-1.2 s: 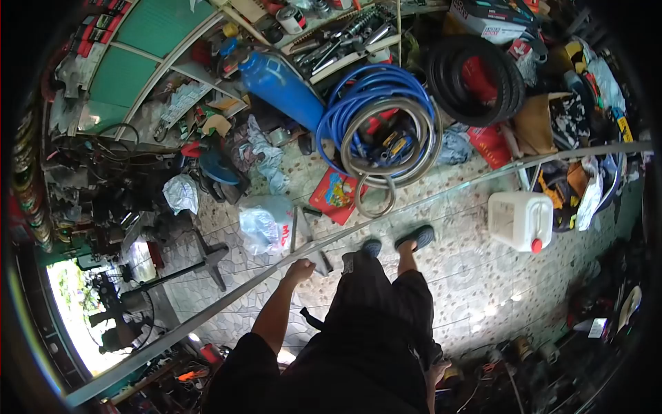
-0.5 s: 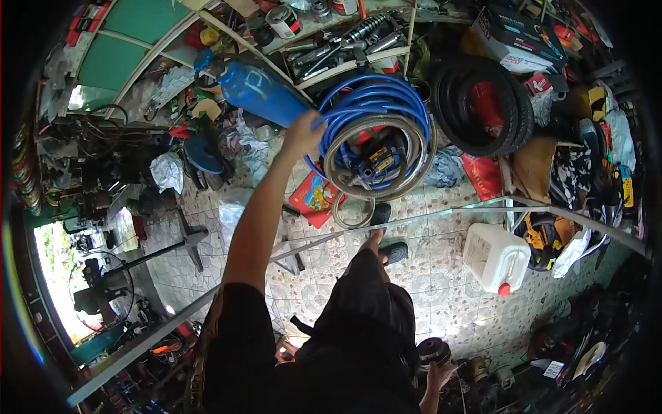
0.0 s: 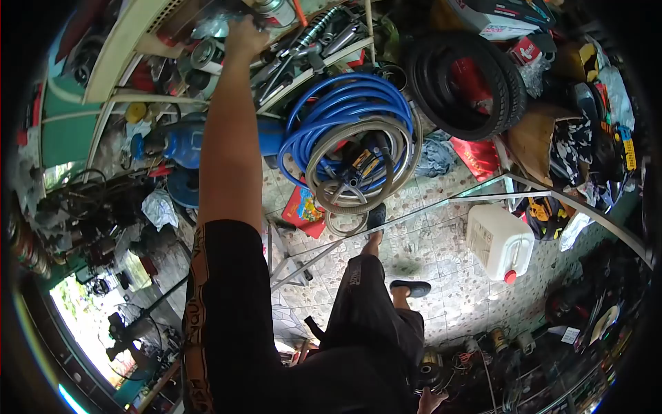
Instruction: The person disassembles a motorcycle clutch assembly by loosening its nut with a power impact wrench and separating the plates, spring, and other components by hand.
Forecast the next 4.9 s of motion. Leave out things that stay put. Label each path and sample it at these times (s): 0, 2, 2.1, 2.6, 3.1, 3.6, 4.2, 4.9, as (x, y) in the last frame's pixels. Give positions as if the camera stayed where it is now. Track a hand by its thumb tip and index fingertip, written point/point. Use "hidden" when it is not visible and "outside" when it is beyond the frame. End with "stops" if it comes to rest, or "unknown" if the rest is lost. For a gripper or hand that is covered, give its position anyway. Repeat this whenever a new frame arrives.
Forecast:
large steel socket: hidden (337, 409) (327, 408) (265, 401) (221, 389) (190, 377) hidden hidden
clutch pulley with central shaft: (429, 371) hidden (339, 335) (247, 354) hidden hidden (163, 337) hidden
left hand: (267, 30)/(250, 17) (334, 410)/(338, 405) (324, 409)/(329, 404) (314, 393)/(324, 394) (260, 381)/(268, 384) (189, 378)/(192, 375) (174, 371)/(178, 369) (175, 361)/(180, 362)
right hand: (425, 386)/(447, 390) (378, 325)/(368, 309) (346, 342)/(335, 326) (251, 361)/(243, 346) (213, 364)/(203, 354) (194, 353)/(187, 344) (162, 339)/(156, 333) (150, 335)/(146, 330)

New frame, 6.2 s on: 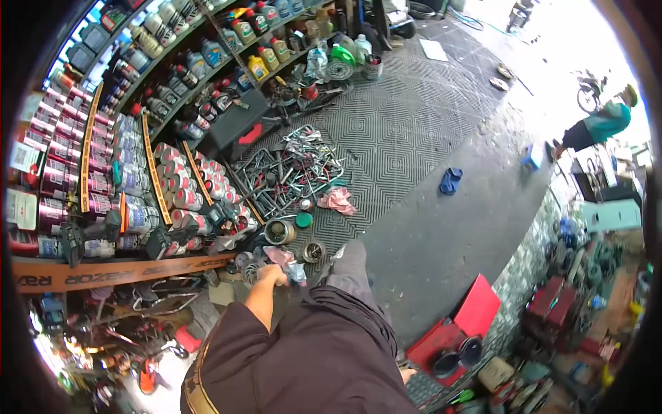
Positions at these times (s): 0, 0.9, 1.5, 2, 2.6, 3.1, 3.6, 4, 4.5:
large steel socket: hidden (371, 146) (378, 107) (428, 38) hidden hidden (477, 163) (414, 158) (379, 182)
clutch pulley with central shaft: hidden (480, 171) (501, 116) (504, 101) (525, 82) (494, 70) (452, 60) (394, 99) (363, 134)
round clutch plate: hidden hidden (496, 112) (512, 94) (523, 81) (492, 71) (452, 62) (393, 100) (362, 132)
left hand: (291, 286)/(281, 274) (380, 130)/(366, 134) (398, 98)/(385, 103) (442, 31)/(428, 29) (450, 67)/(444, 71) (477, 82)/(478, 95) (476, 135)/(481, 145) (407, 136)/(406, 149) (369, 175)/(366, 181)
right hand: (397, 365)/(411, 369) (484, 178)/(496, 175) (501, 122)/(513, 128) (500, 103)/(514, 115) (526, 87)/(533, 84) (509, 57)/(508, 52) (457, 56)/(447, 45) (397, 97)/(393, 87) (368, 130)/(369, 124)

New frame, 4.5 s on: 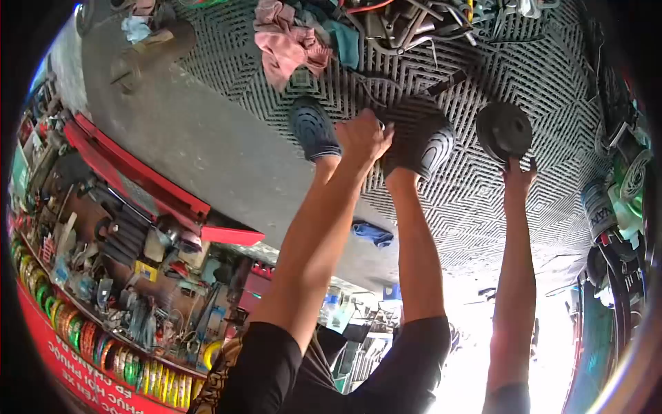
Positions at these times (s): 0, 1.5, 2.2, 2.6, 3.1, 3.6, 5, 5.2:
clutch pulley with central shaft: (504, 131) (492, 146) stops
round clutch plate: (510, 131) (494, 155) stops
pink rag: (287, 43) hidden outside outside outside hidden (283, 406) (367, 381)

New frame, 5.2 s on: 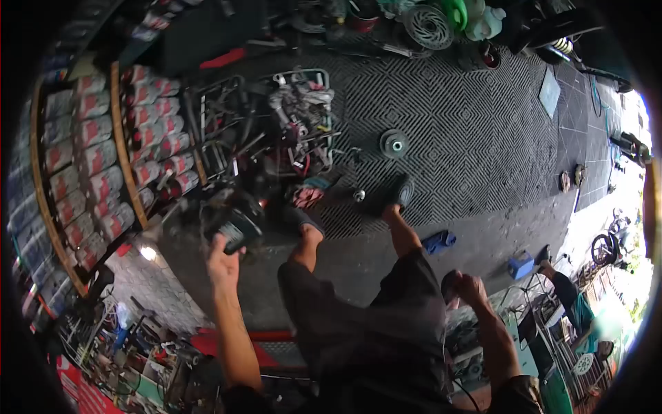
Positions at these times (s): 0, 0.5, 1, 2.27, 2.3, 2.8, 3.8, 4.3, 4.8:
large steel socket: (359, 195) (354, 190) (396, 150) (390, 152) (390, 152) (390, 152) (390, 152) (380, 166) (379, 165)
clutch pulley with central shaft: (393, 143) (393, 143) (393, 143) (393, 143) (393, 143) (393, 143) (386, 173) stops
round clutch plate: (395, 145) (395, 145) (395, 145) (395, 145) (395, 145) (395, 145) (392, 174) stops
cordless impact wrench: (236, 224) (387, 127) (371, 100) (393, 126) (396, 130) (455, 167) (419, 192) (415, 193) (412, 191)
pink rag: (453, 287) (429, 186) stops
left hand: (217, 235)/(215, 217) (387, 116)/(384, 115) (370, 90)/(366, 97) (388, 132)/(379, 118) (393, 140)/(383, 126) (401, 123)/(394, 123) (399, 152)/(391, 158) stops
right hand: (455, 277)/(458, 285) (361, 202)/(355, 190) (394, 161)/(395, 149) (409, 125)/(401, 126) (410, 126)/(401, 127) (452, 164)/(450, 159) (414, 198)/(414, 191) (410, 198)/(412, 189) (410, 194)/(409, 183)

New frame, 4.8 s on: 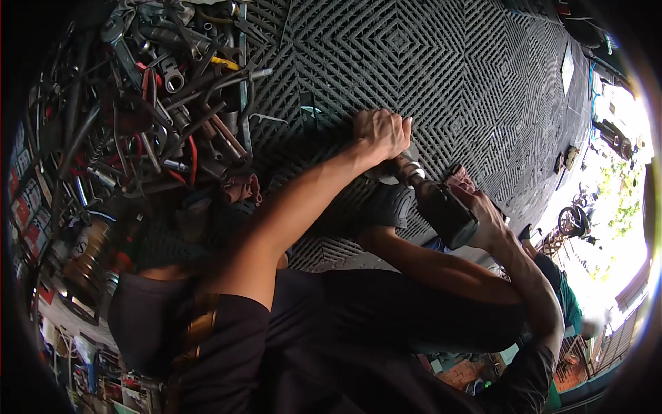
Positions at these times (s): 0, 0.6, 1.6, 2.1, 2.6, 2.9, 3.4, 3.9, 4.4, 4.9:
large steel socket: (409, 171) (411, 171) (411, 177) (411, 181) (426, 189) (439, 199) (465, 162) (382, 92) (387, 94) hidden
round clutch plate: (393, 168) (396, 166) (396, 167) (395, 169) (405, 178) (412, 180) stops
cordless impact wrench: (447, 213) (447, 211) (449, 212) (446, 219) (476, 232) (483, 240) (501, 205) (472, 185) (520, 249) (520, 249)
left hand: (413, 121)/(392, 130) (409, 121)/(391, 132) (408, 122)/(387, 134) (405, 123)/(387, 134) (424, 132)/(397, 135) (441, 183)/(436, 161) (442, 184)/(441, 156) (376, 103)/(367, 80) (378, 104)/(371, 79) (437, 141)/(428, 128)
right hand: (447, 224)/(445, 198) (447, 225)/(449, 202) (446, 229)/(451, 190) (444, 232)/(446, 214) (462, 236)/(465, 229) (465, 242)/(462, 234) (480, 198)/(483, 185) (450, 177)/(462, 160) (432, 193)/(438, 175) (438, 192)/(442, 175)

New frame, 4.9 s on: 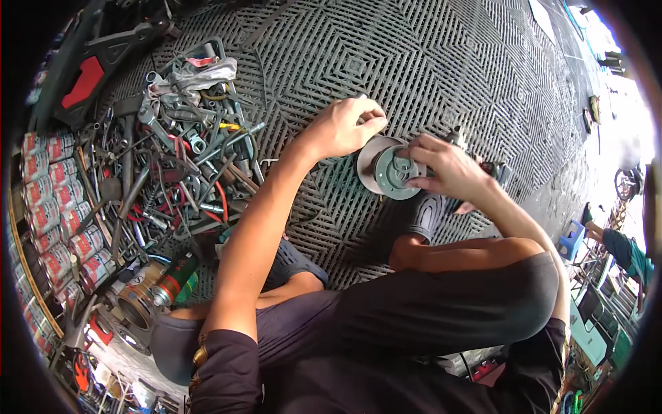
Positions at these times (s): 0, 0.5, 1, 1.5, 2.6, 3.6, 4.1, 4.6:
round clutch plate: (399, 172) (399, 172) (399, 172) (399, 172) (399, 172) (339, 66) (316, 83) (313, 84)
thin silver clutch nut: (408, 169) (414, 97) (415, 76) (432, 93) (420, 58) (424, 165) hidden hidden
large coil spring: hidden hidden hidden hidden hidden (396, 169) (398, 170) (435, 108)
left hand: (384, 122)/(380, 118) (404, 100)/(401, 115) (385, 35)/(369, 88) (399, 39)/(379, 93) (372, 56)/(371, 79) (355, 91)/(328, 42) (328, 102)/(302, 61) (363, 123)/(349, 124)
right hand: (416, 171)/(411, 153) (436, 107)/(426, 93) (419, 161)/(393, 44) (440, 173)/(393, 58) (410, 77)/(414, 44) (425, 164)/(424, 155) (406, 190)/(407, 152) (441, 119)/(454, 96)

